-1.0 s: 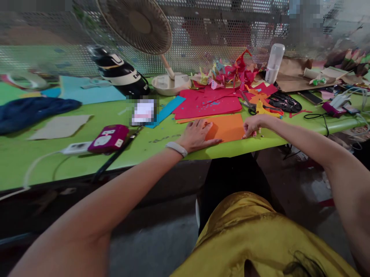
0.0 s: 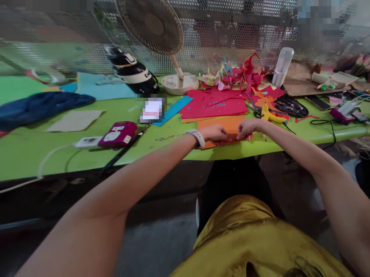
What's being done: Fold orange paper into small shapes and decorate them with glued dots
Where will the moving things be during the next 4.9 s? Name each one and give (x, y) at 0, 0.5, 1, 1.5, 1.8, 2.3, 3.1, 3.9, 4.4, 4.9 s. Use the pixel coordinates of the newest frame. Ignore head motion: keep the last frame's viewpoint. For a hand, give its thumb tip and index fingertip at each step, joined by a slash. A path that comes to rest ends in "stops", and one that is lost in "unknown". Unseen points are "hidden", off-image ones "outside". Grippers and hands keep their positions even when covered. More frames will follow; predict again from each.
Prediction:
orange paper sheet: (224, 129) (224, 130) (223, 132) (225, 132) (222, 131) (223, 128) (214, 128) stops
yellow glue gun: (270, 115) (270, 115) (270, 115) (270, 115) (270, 115) (270, 115) (270, 115) (270, 115) (302, 106) (296, 113)
left hand: (236, 141)/(224, 143) (230, 147)/(215, 148) (208, 151)/(191, 152) (204, 152)/(187, 153) (204, 152)/(188, 153) (202, 154)/(187, 153) (213, 146)/(216, 132) stops
right hand: (236, 142)/(242, 138) (233, 145)/(243, 139) (242, 144)/(251, 138) (253, 135)/(254, 134) (244, 128)/(244, 127) (240, 126)/(245, 127) (257, 125)/(257, 114) (279, 121)/(273, 116) (307, 114)/(303, 108) (305, 120)/(299, 114)

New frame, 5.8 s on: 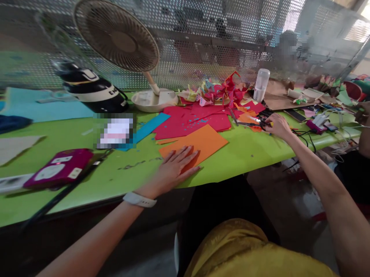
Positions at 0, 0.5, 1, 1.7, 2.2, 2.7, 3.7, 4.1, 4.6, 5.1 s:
orange paper sheet: (195, 148) (195, 147) (197, 147) (198, 145) (198, 145) (197, 145) (198, 145) (196, 144) (195, 140) (194, 141)
black-handled scissors: (260, 122) (248, 115) stops
orange utility knife: (250, 125) (250, 125) (250, 125) (250, 125) (250, 125) (250, 125) (252, 129) (253, 130) (237, 136) (238, 138)
orange paper piece with blue dots: (246, 117) (246, 117) (246, 117) (246, 117) (249, 91) (231, 134) hidden hidden hidden hidden
left hand: (197, 168)/(198, 151) (198, 169)/(198, 153) (197, 168)/(198, 153) (194, 165)/(202, 155) (194, 166)/(202, 156) (194, 166)/(203, 156) (195, 165)/(203, 155) (195, 163)/(200, 152) (200, 159)/(202, 146) (206, 164)/(205, 148)
right hand: (265, 126)/(264, 123) (251, 117)/(252, 116) (262, 129)/(260, 126) (259, 110)/(262, 113) (253, 97)/(249, 96) (226, 123)/(225, 119) (260, 134)/(259, 129) (262, 134)/(261, 131) (240, 134)/(250, 138) (240, 136)/(251, 140)

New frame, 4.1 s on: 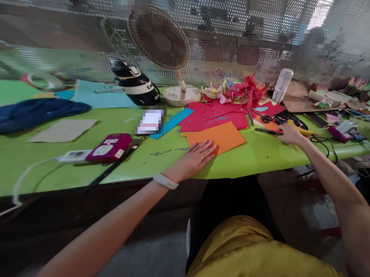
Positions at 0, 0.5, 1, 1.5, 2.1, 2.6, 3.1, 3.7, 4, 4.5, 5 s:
orange utility knife: (270, 132) (255, 136) (255, 138) (255, 136) (254, 138) (252, 140) (252, 138) (249, 140) (248, 141) (244, 143) (242, 141)
left hand: (213, 157)/(218, 147) (218, 154)/(220, 142) (223, 160)/(222, 144) (223, 159)/(223, 143) unknown
right hand: (279, 137)/(277, 134) (256, 134)/(265, 139) (256, 136)/(266, 141) (256, 140)/(253, 134) (258, 139)/(253, 136) (256, 140)/(251, 137) (257, 139)/(252, 136) (250, 141)/(248, 138) (249, 142)/(245, 139) (245, 144)/(241, 141) (243, 143)/(241, 140)

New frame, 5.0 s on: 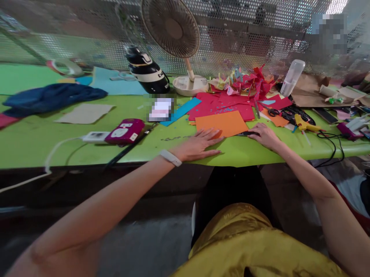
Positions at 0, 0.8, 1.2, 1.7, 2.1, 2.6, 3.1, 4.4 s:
orange paper sheet: (221, 125) (221, 127) (222, 125) (220, 126) (230, 124) (230, 123) hidden (229, 123)
orange utility knife: (247, 133) (248, 134) (248, 134) (248, 134) (256, 133) (252, 134) (248, 135) (239, 137)
left hand: (219, 152)/(223, 137) (186, 145)/(185, 140) (212, 157)/(218, 139) (202, 149)/(207, 134) (220, 149)/(224, 133) (221, 150)/(225, 134) unknown
right hand: (248, 136)/(246, 133) (249, 135)/(247, 133) (250, 135)/(247, 132) (250, 136)/(247, 133) (257, 135)/(255, 131) (255, 136)/(252, 133) (250, 137)/(248, 134) (241, 138)/(239, 135)

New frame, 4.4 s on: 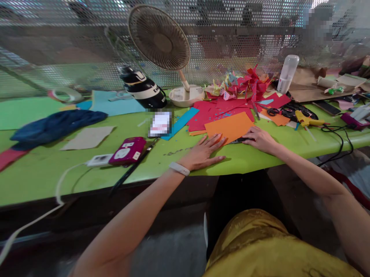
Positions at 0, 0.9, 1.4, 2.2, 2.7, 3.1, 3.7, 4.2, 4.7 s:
orange utility knife: (241, 140) (238, 141) (237, 142) (234, 142) (232, 143) (256, 118) (252, 111) (256, 106) (256, 106)
left hand: (225, 158)/(226, 139) (218, 141)/(221, 134) (219, 141)/(221, 134) (217, 140)/(221, 133) (218, 140)/(221, 133) (216, 141)/(221, 134) (215, 143)/(221, 136) (215, 143)/(220, 135) (220, 131)/(220, 119)
right hand: (244, 142)/(241, 138) (242, 142)/(239, 139) (241, 143)/(238, 140) (237, 144)/(234, 141) (235, 146)/(232, 142) (255, 122)/(252, 119) (256, 111)/(254, 112) (246, 124)/(249, 120) (248, 117)/(249, 121)

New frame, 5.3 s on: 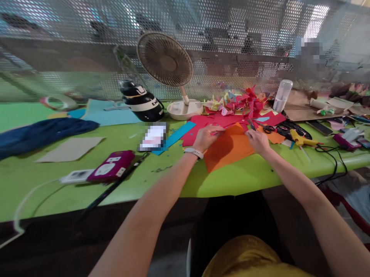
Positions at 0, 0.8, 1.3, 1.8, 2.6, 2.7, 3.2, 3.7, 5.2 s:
orange paper sheet: (228, 147) (227, 155) (225, 150) (224, 153) (222, 150) stops
left hand: (223, 131)/(224, 131) (231, 138)/(230, 141) (224, 163)/(234, 157) (221, 159)/(229, 153) (230, 184)/(237, 157) (229, 183)/(236, 157) (228, 186)/(236, 158) (229, 186)/(237, 157) (227, 188)/(236, 161)
right hand: (246, 133)/(246, 136) (253, 151)/(245, 154) (243, 150)/(249, 153) (239, 150)/(238, 145) (242, 166)/(238, 156) (241, 176)/(235, 159) (242, 176)/(233, 157) (244, 179)/(234, 159) (241, 179)/(233, 162)

